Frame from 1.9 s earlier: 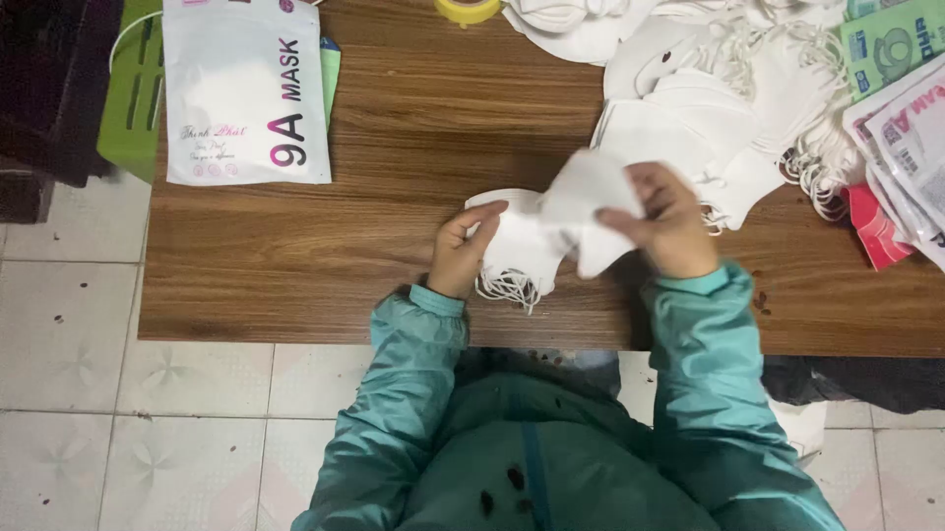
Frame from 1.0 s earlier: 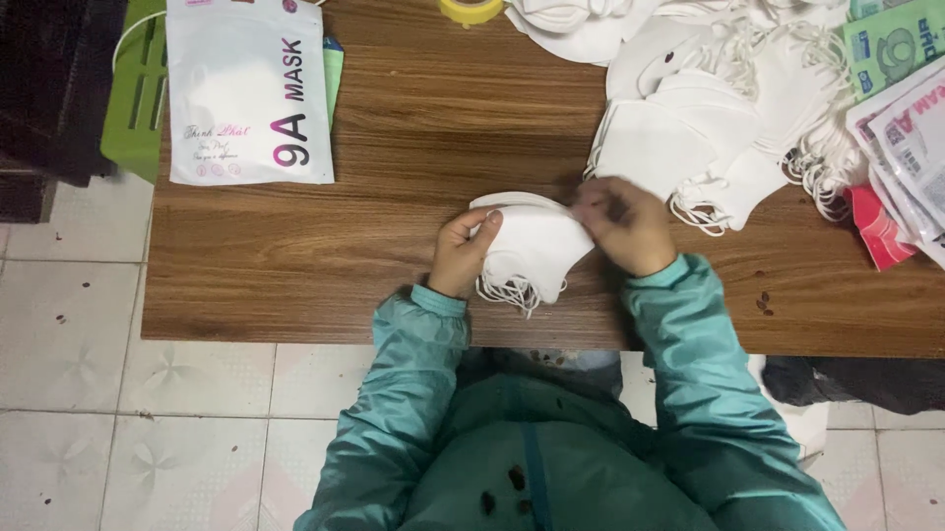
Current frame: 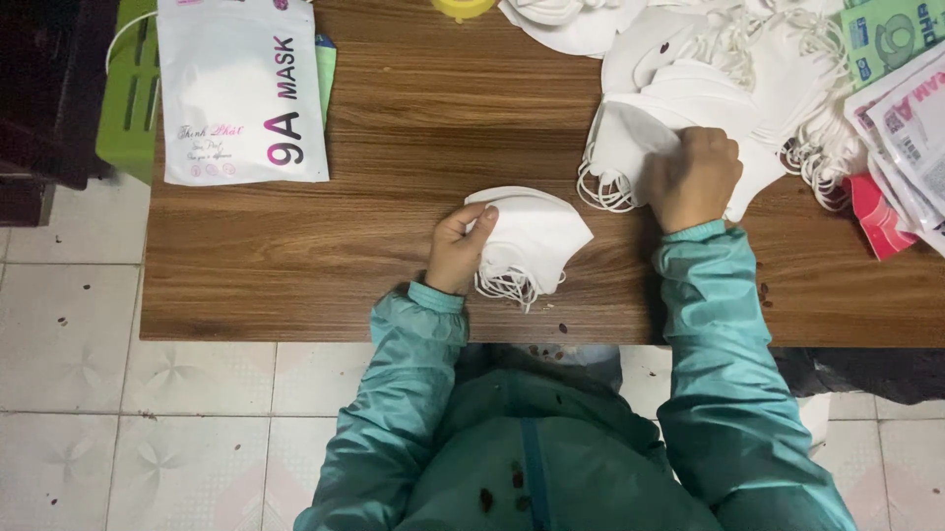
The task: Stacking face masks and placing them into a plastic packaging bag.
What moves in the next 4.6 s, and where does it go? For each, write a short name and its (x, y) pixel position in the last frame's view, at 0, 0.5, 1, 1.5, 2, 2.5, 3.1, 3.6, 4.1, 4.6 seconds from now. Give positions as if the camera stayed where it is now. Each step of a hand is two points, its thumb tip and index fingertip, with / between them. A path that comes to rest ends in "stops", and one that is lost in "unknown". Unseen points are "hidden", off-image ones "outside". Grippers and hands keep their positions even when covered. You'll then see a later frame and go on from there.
stack of white face masks: (526, 242) (507, 244) (521, 242) (517, 239) (516, 235) (508, 240) (527, 243) stops
white face mask: (644, 145) (571, 219) (531, 233) hidden hidden hidden hidden hidden hidden hidden
white face mask: hidden hidden (577, 193) (582, 222) (585, 201) (581, 231) hidden hidden hidden hidden
white face mask: hidden hidden hidden hidden hidden hidden (626, 128) (627, 134) (636, 140) (635, 152)
right hand: (659, 162)/(679, 139) (591, 202)/(600, 193) (556, 219)/(561, 217) (571, 231)/(605, 171) (600, 227)/(604, 212) (622, 209)/(621, 194) (633, 157)/(644, 126) (653, 150)/(670, 126) (686, 120)/(687, 108) (686, 142)/(688, 138)

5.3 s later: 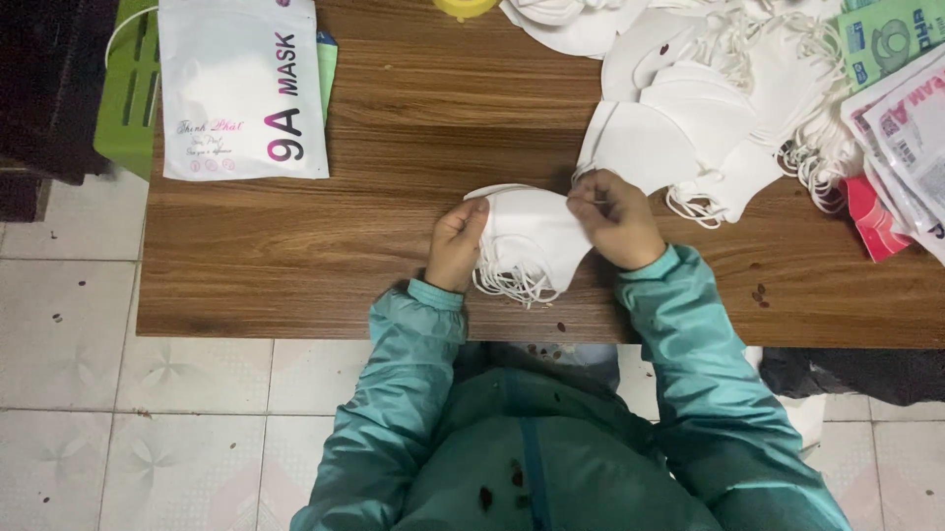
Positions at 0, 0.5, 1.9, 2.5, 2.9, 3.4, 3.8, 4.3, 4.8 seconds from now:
stack of white face masks: (527, 242) (527, 241) (525, 245) (529, 242) (524, 250) (530, 242) (528, 239) (513, 214) (513, 214)
small bunch of white face masks: hidden hidden hidden hidden (697, 121) (679, 117) (677, 133) (556, 274) (541, 272)
white face mask: (644, 145) (644, 145) (529, 242) hidden hidden hidden hidden hidden hidden
white face mask: hidden hidden (624, 144) (620, 149) (557, 224) hidden hidden hidden hidden
left hand: (482, 201)/(494, 199) (492, 204)/(500, 198) (499, 210)/(502, 201) (497, 209)/(495, 185) (497, 210)/(507, 196) (497, 210)/(504, 205) (467, 212)/(474, 198) (485, 233)/(504, 213) (506, 249)/(520, 226)
right hand: (569, 200)/(572, 193) (590, 174)/(592, 163) (544, 206)/(545, 196) (655, 143)/(664, 133) (587, 197)/(588, 189) (667, 138)/(683, 101) (686, 130)/(697, 120) (573, 232)/(570, 222) (536, 240)/(535, 227)

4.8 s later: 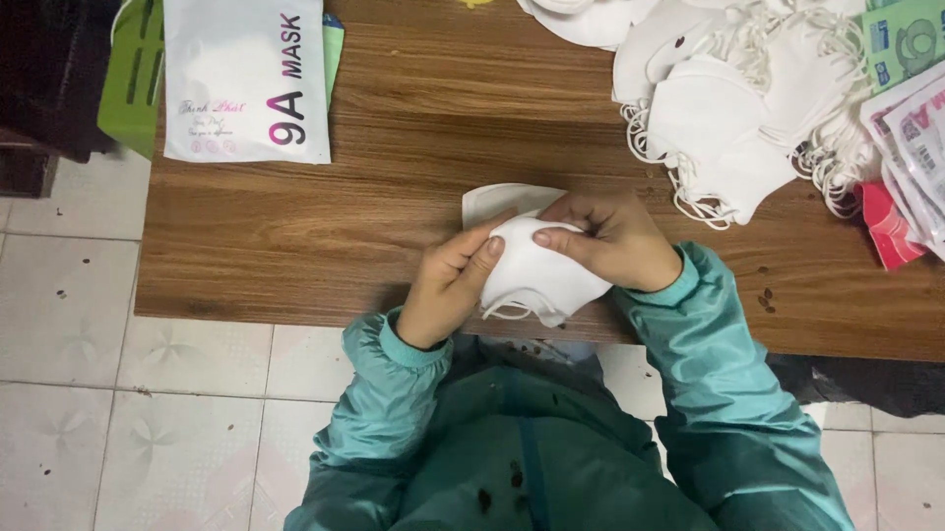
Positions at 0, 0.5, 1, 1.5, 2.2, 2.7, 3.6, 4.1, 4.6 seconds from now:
stack of white face masks: (509, 204) (513, 232) (654, 121) (634, 119) stops
small bunch of white face masks: (537, 268) (402, 234) (505, 225) (528, 228) (505, 225) (524, 232) stops
white face mask: hidden hidden hidden (663, 134) (570, 215) (537, 233) (534, 233) hidden hidden
left hand: (503, 243)/(520, 220) (331, 214)/(348, 192) (452, 191)/(469, 181) (494, 201)/(503, 186) (494, 198)/(506, 184) (492, 187)/(507, 178) (485, 190)/(501, 182) (498, 200)/(506, 188) (500, 199)/(508, 189)
right hand: (536, 235)/(536, 221) (514, 264)/(530, 181) (651, 157)/(716, 89) (667, 162)/(702, 123) (597, 189)/(614, 169) (563, 199)/(570, 188) (564, 204)/(568, 197) (650, 148)/(665, 131) (668, 140)/(690, 122)

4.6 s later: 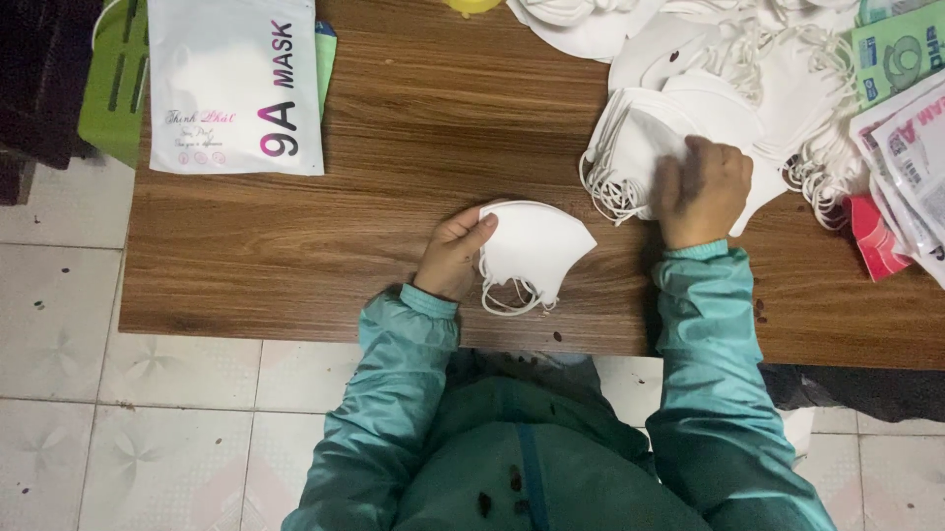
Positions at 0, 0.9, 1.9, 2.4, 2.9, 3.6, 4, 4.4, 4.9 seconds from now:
small bunch of white face masks: (532, 251) (529, 254) (536, 251) (511, 247) (528, 253) (526, 252) (532, 254) (535, 250) (534, 246)
white face mask: (647, 153) (532, 252) hidden hidden hidden hidden hidden hidden hidden
white face mask: hidden hidden (650, 160) (586, 227) (536, 253) (545, 256) (534, 250) hidden hidden
white face mask: hidden hidden hidden hidden hidden hidden hidden (651, 149) (639, 184)
left hand: (500, 215)/(507, 204) (499, 220)/(504, 200) (500, 222)/(504, 197) (496, 219)/(501, 196) (492, 210)/(503, 191) (488, 208)/(501, 192) (507, 237)/(494, 186) (506, 230)/(516, 216) (506, 229)/(518, 221)
right hand: (667, 157)/(690, 140) (555, 227)/(561, 215) (678, 161)/(686, 143) (623, 199)/(638, 188) (560, 223)/(564, 213) (563, 229)/(568, 215) (563, 217)/(569, 204) (649, 177)/(691, 135) (661, 184)/(683, 177)

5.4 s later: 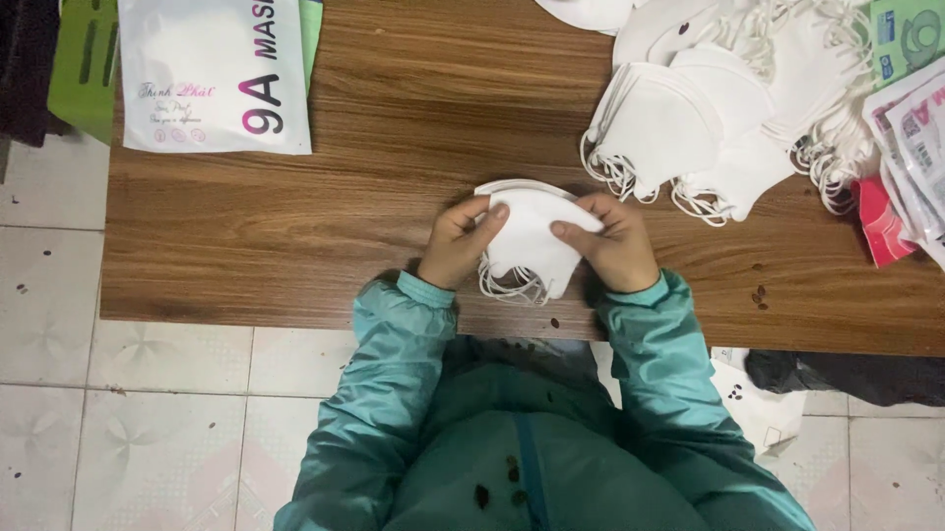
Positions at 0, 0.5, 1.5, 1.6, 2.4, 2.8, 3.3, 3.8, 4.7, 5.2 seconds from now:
white face mask: hidden (656, 123) (542, 237) (540, 238) hidden hidden hidden hidden hidden hidden
white face mask: hidden hidden hidden hidden (657, 123) (651, 151) (542, 235) hidden hidden hidden
white face mask: hidden hidden hidden hidden hidden hidden hidden hidden (596, 201) (536, 237)
right hand: (554, 227)/(566, 216) (659, 150)/(703, 103) (570, 214)/(578, 202) (567, 215)/(576, 205) (649, 156)/(705, 105) (661, 157)/(684, 147) (555, 244)/(569, 202) (607, 185)/(630, 165) (623, 197)/(641, 169) (559, 236)/(569, 206)

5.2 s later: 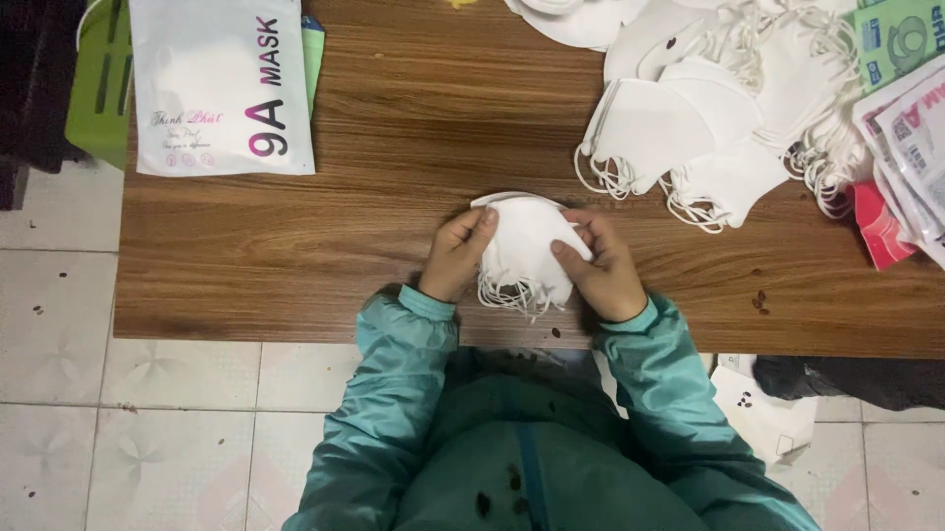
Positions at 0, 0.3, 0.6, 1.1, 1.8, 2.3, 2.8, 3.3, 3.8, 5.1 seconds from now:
white face mask: hidden hidden (646, 133) (651, 133) (539, 246) hidden hidden hidden hidden hidden
white face mask: hidden hidden hidden hidden hidden (651, 130) (644, 154) (541, 246) hidden hidden
white face mask: hidden hidden hidden hidden hidden hidden hidden (639, 127) (639, 127) (545, 250)
right hand: (553, 246)/(563, 217) (549, 251)/(564, 204) (663, 151)/(698, 119) (668, 154)/(684, 142) (562, 244)/(574, 210) (657, 153)/(706, 101) (706, 147)/(715, 146) (582, 221)/(583, 213) (631, 171)/(639, 164) (582, 225)/(586, 220)

